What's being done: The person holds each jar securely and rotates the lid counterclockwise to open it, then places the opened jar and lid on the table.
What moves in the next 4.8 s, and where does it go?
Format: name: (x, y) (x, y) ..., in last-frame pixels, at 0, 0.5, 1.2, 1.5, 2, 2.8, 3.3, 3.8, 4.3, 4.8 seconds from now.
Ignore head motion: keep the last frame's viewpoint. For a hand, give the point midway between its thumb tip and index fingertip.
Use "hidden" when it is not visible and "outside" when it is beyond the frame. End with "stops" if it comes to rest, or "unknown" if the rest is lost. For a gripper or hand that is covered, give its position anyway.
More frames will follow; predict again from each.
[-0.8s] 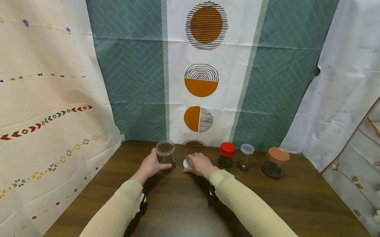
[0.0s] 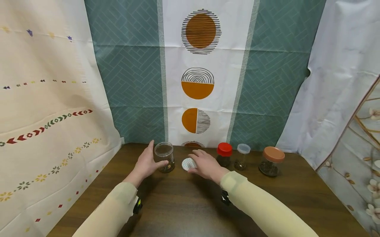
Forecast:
small jar with red lid: (224, 155) (224, 155) (224, 155) (224, 155) (224, 155) (224, 155) (223, 155) (222, 156) (221, 160) (220, 166)
left hand: (158, 151) (168, 152) (186, 157) (192, 158) (199, 157) stops
right hand: (187, 164) (198, 166) (213, 161) (219, 158) (221, 154) (219, 150) (219, 150) (217, 152) (216, 156) (214, 162)

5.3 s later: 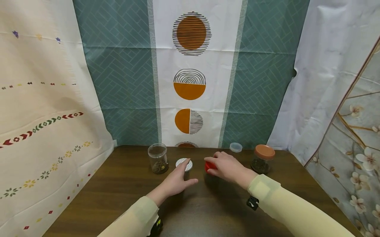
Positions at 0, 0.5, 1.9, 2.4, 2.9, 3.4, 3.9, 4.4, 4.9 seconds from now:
small jar with red lid: (211, 172) (211, 178) (201, 186) stops
left hand: (192, 170) (191, 174) (195, 185) (197, 190) (196, 191) (196, 194) stops
right hand: (206, 166) (206, 174) (202, 180) stops

